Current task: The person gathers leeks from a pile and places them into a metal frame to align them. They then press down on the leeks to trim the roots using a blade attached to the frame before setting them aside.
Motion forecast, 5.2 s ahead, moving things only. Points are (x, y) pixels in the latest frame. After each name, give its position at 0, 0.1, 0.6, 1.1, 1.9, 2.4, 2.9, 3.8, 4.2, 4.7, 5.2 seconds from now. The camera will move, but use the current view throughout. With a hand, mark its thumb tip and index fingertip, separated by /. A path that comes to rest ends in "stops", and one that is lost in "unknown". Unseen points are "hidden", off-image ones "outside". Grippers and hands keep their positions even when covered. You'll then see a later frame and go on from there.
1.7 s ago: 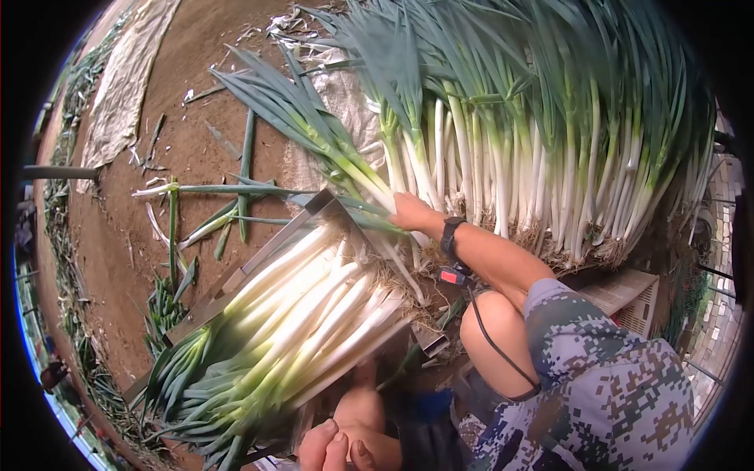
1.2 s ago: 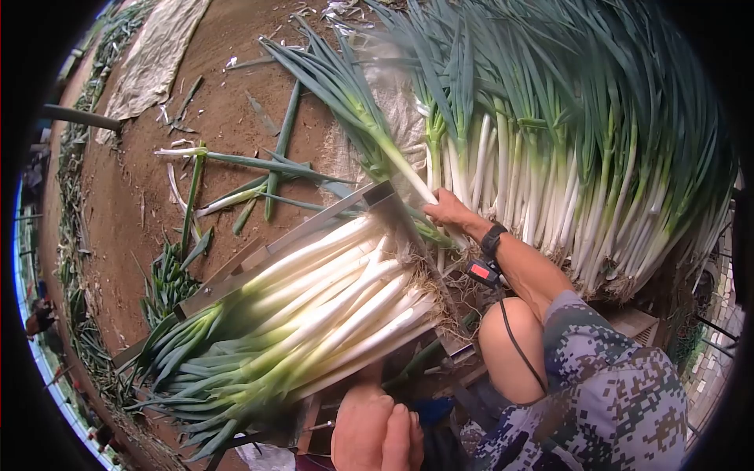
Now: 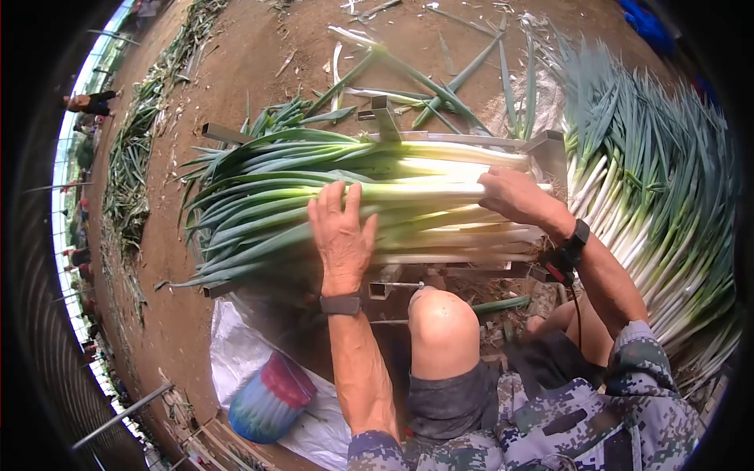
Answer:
small bunch of leeks: (371, 192) (377, 191) (379, 178) (382, 164) (396, 158) (395, 152) stops
left hand: (374, 215)/(358, 183) (373, 213)/(357, 184) (358, 173)/(349, 144) (353, 160)/(345, 136) (385, 149)/(375, 128) (393, 188)/(393, 172) (388, 204)/(382, 184) (365, 187)/(361, 163) (362, 164)/(357, 151) (374, 196)/(359, 167) (369, 192)/(358, 164)
right hand: (485, 200)/(485, 185) (480, 198)/(485, 182) (477, 156)/(481, 145) (480, 154)/(496, 158) (471, 134)/(480, 146) (484, 157)/(490, 151) (473, 164)/(479, 160) (477, 175)/(495, 147) (476, 169)/(491, 147) (473, 171)/(490, 148) (595, 206)/(594, 207)

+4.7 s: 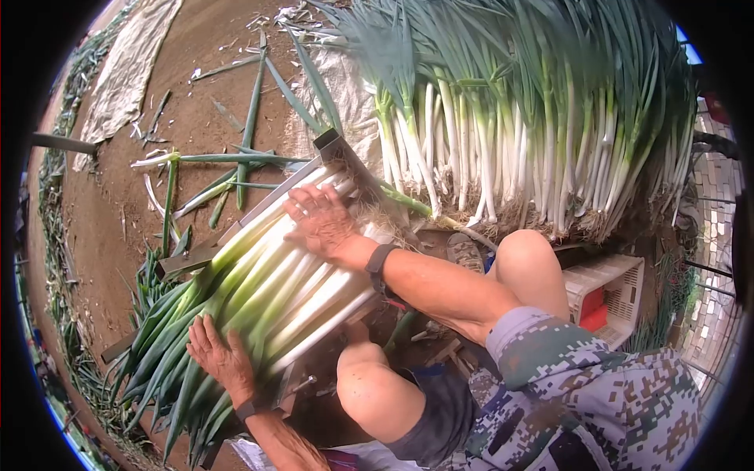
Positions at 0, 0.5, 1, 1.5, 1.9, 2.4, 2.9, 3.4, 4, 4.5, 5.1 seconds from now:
leek with a dull greenish stalk: (395, 197) (395, 197) (395, 201) (442, 206) (453, 163) hidden hidden hidden hidden hidden hidden
long white leek: (409, 124) (409, 124) (409, 124) (409, 124) (414, 131) (420, 139) (405, 104) (164, 187) (204, 303) (217, 296) (185, 342)
left hand: (231, 329)/(204, 315) (226, 327)/(202, 313) (227, 327)/(200, 314) (227, 325)/(199, 313) (226, 325)/(199, 313) (226, 326)/(199, 312) (228, 325)/(200, 312) (227, 329)/(197, 328) (212, 340)/(184, 327) (222, 349)/(205, 343) (173, 364)/(149, 349)
right hand: (288, 236)/(285, 202) (440, 153)/(442, 153) (443, 232)/(441, 219) (485, 257)/(488, 250) (491, 233)/(490, 234) (432, 182)/(437, 172) (436, 162)/(436, 158) (279, 237)/(235, 217) (291, 249)/(254, 238) (287, 248)/(279, 234) (285, 271)/(266, 259)

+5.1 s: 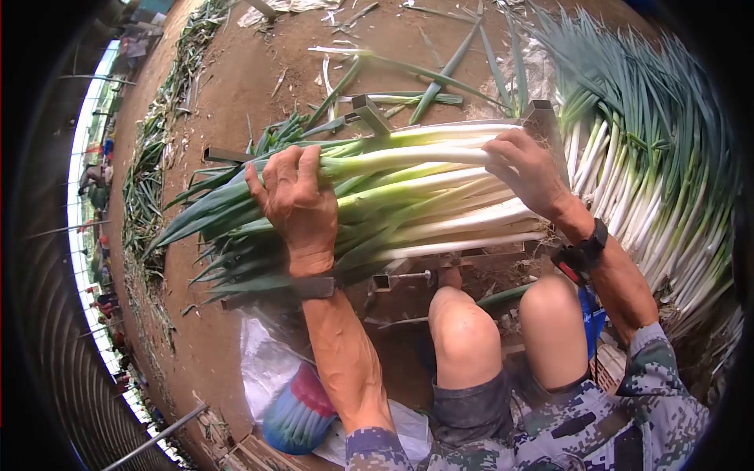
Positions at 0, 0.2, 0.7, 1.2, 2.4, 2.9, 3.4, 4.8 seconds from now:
long white leek: (353, 166) (362, 198) (377, 234) (393, 253) (411, 256) stops
pair of slender leeks: (551, 134) (551, 134) (551, 134) (551, 134) (551, 134) (551, 134) (548, 138) (544, 153)
left hand: (319, 178)/(316, 146) (332, 200)/(316, 177) (344, 247)/(348, 232) (371, 264)/(368, 244) (363, 223)/(346, 207) (368, 221)/(342, 206) (368, 225)/(345, 208) (370, 225)/(353, 206)
right hand: (492, 167)/(487, 148) (486, 161)/(480, 142) (483, 206)/(477, 193) (491, 234)/(491, 227) (587, 154)/(579, 152) (542, 208)/(549, 207) (538, 174)/(552, 170) (527, 226)/(536, 223)

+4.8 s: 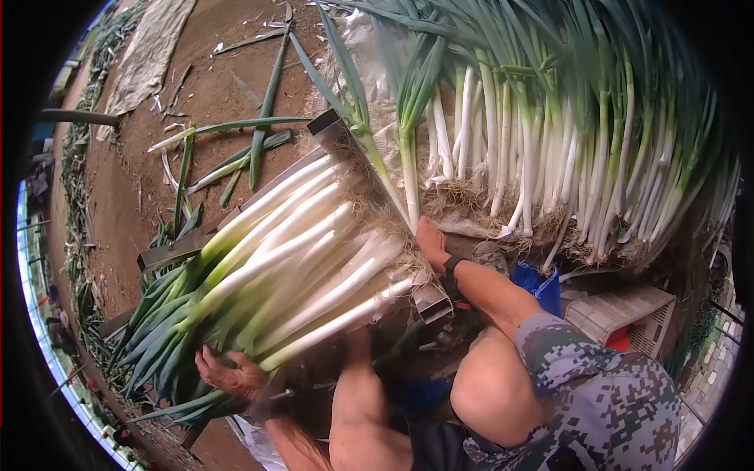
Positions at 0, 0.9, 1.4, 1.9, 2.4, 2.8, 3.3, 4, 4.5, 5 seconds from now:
pair of slender leeks: (390, 151) hidden (229, 357) (205, 384) (199, 365) (205, 374) (220, 371) (212, 380) (239, 385) (245, 376)
left hand: (228, 352)/(203, 346) (233, 346)/(205, 344) (231, 391)/(215, 391) (169, 408)/(197, 412) (187, 363)/(173, 362) (220, 390)/(207, 386) (250, 387)/(243, 377) (261, 384)/(245, 372) (224, 359)/(227, 361) (218, 355)/(220, 354)

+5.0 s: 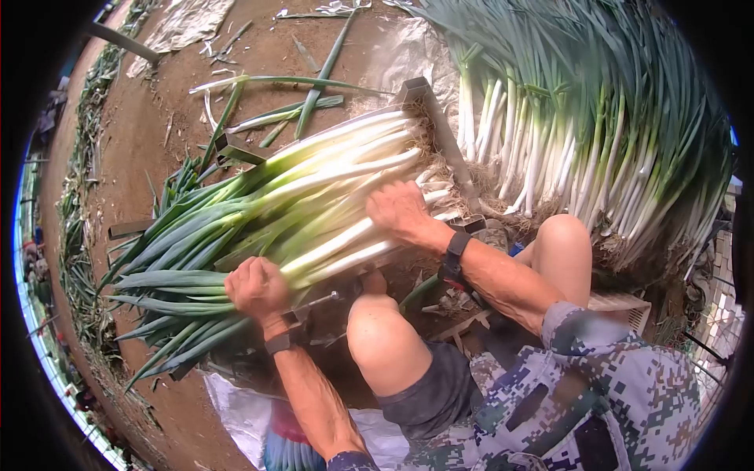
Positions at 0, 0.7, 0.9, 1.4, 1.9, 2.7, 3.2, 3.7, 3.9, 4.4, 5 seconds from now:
pair of slender leeks: (297, 271) (295, 273) (298, 273) (301, 274) (300, 272) (295, 274) (294, 272) (293, 278) (294, 278) (271, 294) hidden
pair of thick leeks: (467, 82) (467, 82) (467, 82) (467, 82) (467, 82) (477, 65) (502, 48) (240, 83) (276, 232) (254, 245) (271, 260)
dry brown leaf strip: hidden hidden hidden hidden hidden hidden hidden hidden (194, 260) (175, 302) (160, 283)
left hand: (260, 260)/(262, 260) (261, 266)/(264, 268) (261, 267)/(263, 268) (258, 270)/(264, 275) (258, 267)/(258, 268) (257, 267)/(256, 269) (258, 265)/(260, 270) (264, 265)/(260, 270) (271, 270)/(270, 270) (239, 293)/(249, 288) (271, 307)/(253, 287)
right hand: (371, 209)/(382, 208) (366, 149)/(367, 143) (355, 148)/(353, 136) (371, 153)/(365, 117) (467, 123)/(476, 118) (484, 112)/(479, 116) (539, 68)/(505, 60) (331, 191)/(299, 150) (368, 195)/(353, 175) (358, 196)/(344, 181) (388, 234)/(376, 217)

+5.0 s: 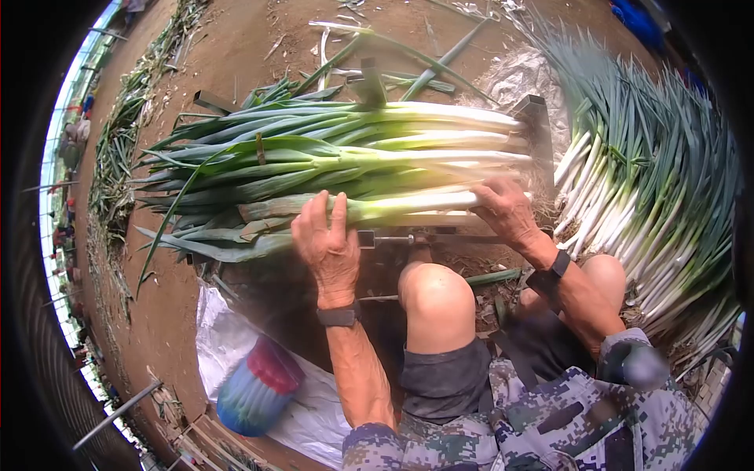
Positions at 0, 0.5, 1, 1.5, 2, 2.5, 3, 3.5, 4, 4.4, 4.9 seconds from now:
pair of thick leeks: (371, 183) (371, 169) (363, 172) (359, 178) (357, 165) (347, 159) (357, 164) stops
dry brown leaf strip: (260, 150) (260, 150) (260, 150) (260, 150) (260, 150) (260, 150) (260, 150) (269, 140) (62, 253) hidden hidden
left hand: (347, 226)/(344, 198) (357, 199)/(352, 169) (364, 200)/(351, 177) (341, 183)/(324, 166) (337, 168)/(329, 163) (328, 179)/(313, 159) (329, 158)/(315, 141) (272, 144)/(271, 150) (130, 280)/(126, 255) (254, 310)/(221, 309) (354, 112)/(333, 93)
right hand: (477, 209)/(475, 189) (476, 188)/(475, 167) (453, 157)/(457, 134) (443, 170)/(445, 154) (439, 155)/(450, 166) (432, 159)/(431, 151) (448, 133)/(452, 117) (446, 134)/(448, 119) (447, 135)/(449, 121) (448, 135)/(452, 118) (452, 111)/(454, 101)

